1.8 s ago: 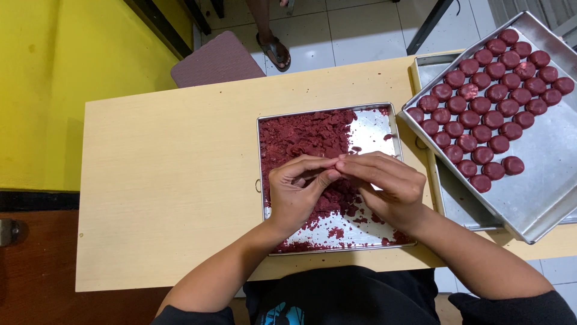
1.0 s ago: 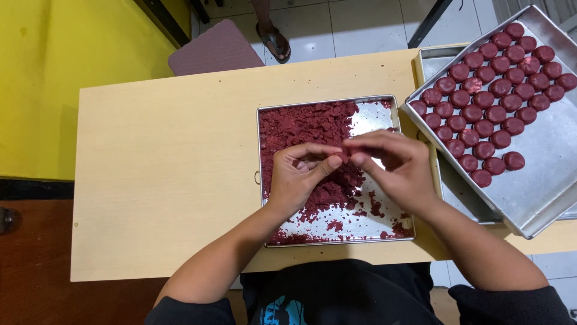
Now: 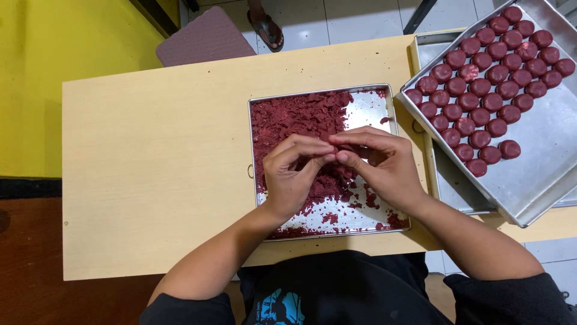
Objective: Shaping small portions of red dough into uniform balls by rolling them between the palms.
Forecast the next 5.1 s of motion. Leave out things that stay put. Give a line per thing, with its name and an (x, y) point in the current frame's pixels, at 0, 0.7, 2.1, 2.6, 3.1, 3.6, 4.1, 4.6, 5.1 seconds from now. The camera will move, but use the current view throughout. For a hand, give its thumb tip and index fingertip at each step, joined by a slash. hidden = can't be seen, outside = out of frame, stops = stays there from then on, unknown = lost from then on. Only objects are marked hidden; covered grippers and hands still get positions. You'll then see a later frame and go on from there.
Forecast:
red dough ball: (337, 151) (359, 129) (312, 168) (307, 164) hidden hidden hidden hidden hidden
left hand: (335, 152)/(333, 149) (322, 139)/(324, 133) (295, 101)/(342, 58) (293, 108)/(335, 55) (337, 159)/(332, 136) (308, 122)/(357, 100) (317, 119)/(371, 101) (280, 117)/(344, 79) (289, 127)/(336, 89)
right hand: (339, 152)/(334, 136) (363, 128)/(355, 113) (317, 177)/(304, 171) (314, 188)/(307, 169) (342, 173)/(323, 121) outside/(251, 255) (311, 297)/(261, 226) (325, 270)/(272, 187) (329, 295)/(255, 226)

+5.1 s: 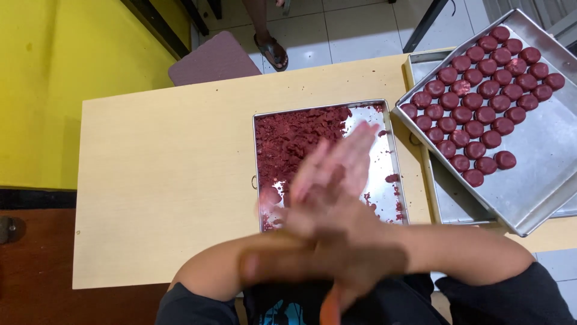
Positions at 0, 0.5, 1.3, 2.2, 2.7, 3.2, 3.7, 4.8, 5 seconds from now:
left hand: (289, 139)/(331, 103) (295, 147)/(366, 121) (333, 143)/(367, 123) (328, 113)/(388, 109) (326, 109)/(377, 96) (315, 104)/(369, 86) (323, 108)/(374, 87) (315, 106)/(383, 88) (310, 104)/(367, 80)
right hand: (326, 295)/(257, 230) (339, 246)/(284, 170) (317, 291)/(262, 204) (385, 227)/(346, 151) (357, 207)/(332, 158) (379, 191)/(345, 153) (357, 218)/(337, 169) (357, 216)/(348, 171) (358, 227)/(339, 181)

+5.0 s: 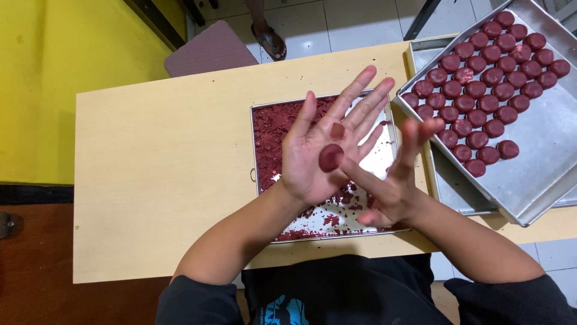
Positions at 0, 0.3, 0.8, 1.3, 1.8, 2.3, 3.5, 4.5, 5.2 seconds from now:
red dough ball: (331, 157) (330, 155) (334, 157) (340, 165) (420, 148) (543, 130) (516, 130) stops
red dough ball: hidden hidden hidden hidden hidden hidden hidden (336, 151) (367, 128)
left hand: (308, 93)/(367, 67) (304, 90)/(363, 65) (313, 94)/(376, 74) (318, 99)/(383, 79) (338, 115)/(362, 91) (290, 128)/(298, 117) (307, 150)/(318, 131) (330, 160)/(326, 144) (310, 144)/(318, 125)
right hand: (358, 218)/(338, 172) (356, 207)/(330, 157) (347, 178)/(348, 131) (337, 182)/(347, 141) (407, 164)/(426, 137) (540, 126)/(545, 117) (434, 158)/(453, 123) (334, 153)/(328, 146) (369, 134)/(361, 116)

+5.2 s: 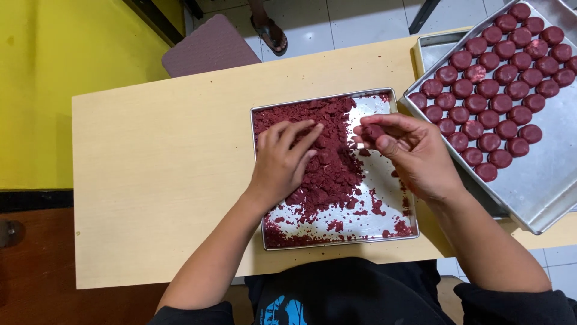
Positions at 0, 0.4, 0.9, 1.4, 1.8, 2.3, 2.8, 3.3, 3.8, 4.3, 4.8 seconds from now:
red dough ball: (372, 134) (374, 131) (361, 137) (364, 148) (358, 148) (362, 147) (347, 161) (356, 153) (362, 152) (361, 149) (324, 148)
left hand: (312, 148)/(320, 128) (316, 150)/(321, 138) (321, 164)/(325, 160) (318, 168)/(319, 161) (329, 166)/(323, 156) (331, 168)/(325, 155) (327, 165)/(309, 152) (323, 162)/(317, 146) (317, 160)/(334, 146) (313, 142)/(335, 108) (309, 91)/(351, 70)
right hand: (374, 140)/(366, 120) (375, 131)/(368, 116) (362, 137)/(349, 125) (361, 145)/(348, 143) (362, 141)/(346, 143) (361, 141)/(351, 145) (334, 168)/(332, 151) (348, 155)/(338, 147) (359, 144)/(350, 150) (354, 161)/(338, 139) (329, 152)/(320, 127)

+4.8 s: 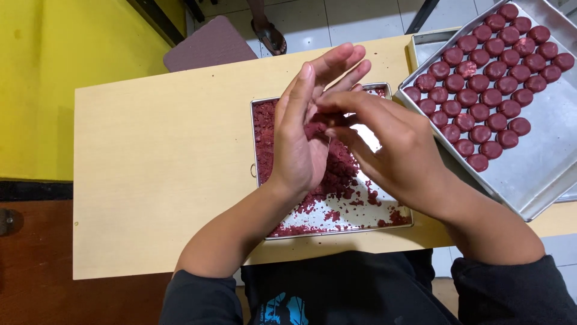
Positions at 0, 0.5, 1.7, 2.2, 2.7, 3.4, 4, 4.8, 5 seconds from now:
red dough ball: (322, 126) (320, 124) (319, 129) (310, 135) (306, 144) (342, 99) (349, 91) (352, 96) (349, 98)
left hand: (308, 70)/(348, 52) (285, 70)/(356, 39) (314, 79)/(345, 46) (289, 69)/(341, 42) (280, 78)/(340, 45) (324, 78)/(343, 56) (345, 99)/(348, 72) (347, 104)/(352, 83) (342, 103)/(347, 86)
right hand: (327, 132)/(318, 105) (327, 140)/(320, 119) (328, 128)/(333, 117) (321, 145)/(316, 119) (315, 153)/(313, 142) (348, 107)/(341, 76) (361, 84)/(359, 92) (360, 100)/(351, 98) (349, 107)/(352, 99)

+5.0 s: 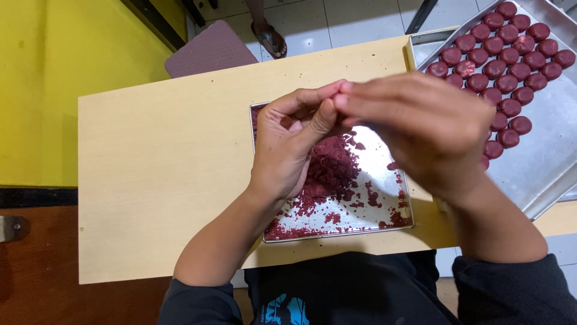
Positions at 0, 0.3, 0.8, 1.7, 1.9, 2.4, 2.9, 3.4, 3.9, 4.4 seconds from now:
red dough ball: (341, 105) (340, 105) (348, 105) (341, 97) (341, 97) (335, 101) (296, 151) hidden hidden hidden
left hand: (334, 109)/(339, 92) (333, 112)/(335, 100) (339, 118)/(341, 84) (336, 105)/(335, 87) (333, 101)/(337, 78) (328, 111)/(334, 99) (253, 80)/(318, 48) (292, 127)/(321, 67) (305, 105)/(356, 80) (327, 214)/(326, 147)
right hand: (341, 114)/(342, 106) (346, 110)/(344, 109) (345, 119)/(360, 93) (350, 100)/(353, 97) (373, 83)/(394, 62) (348, 113)/(337, 107) (302, 142)/(300, 133) (278, 190)/(281, 130) (299, 291)/(265, 218) (334, 234)/(285, 118)

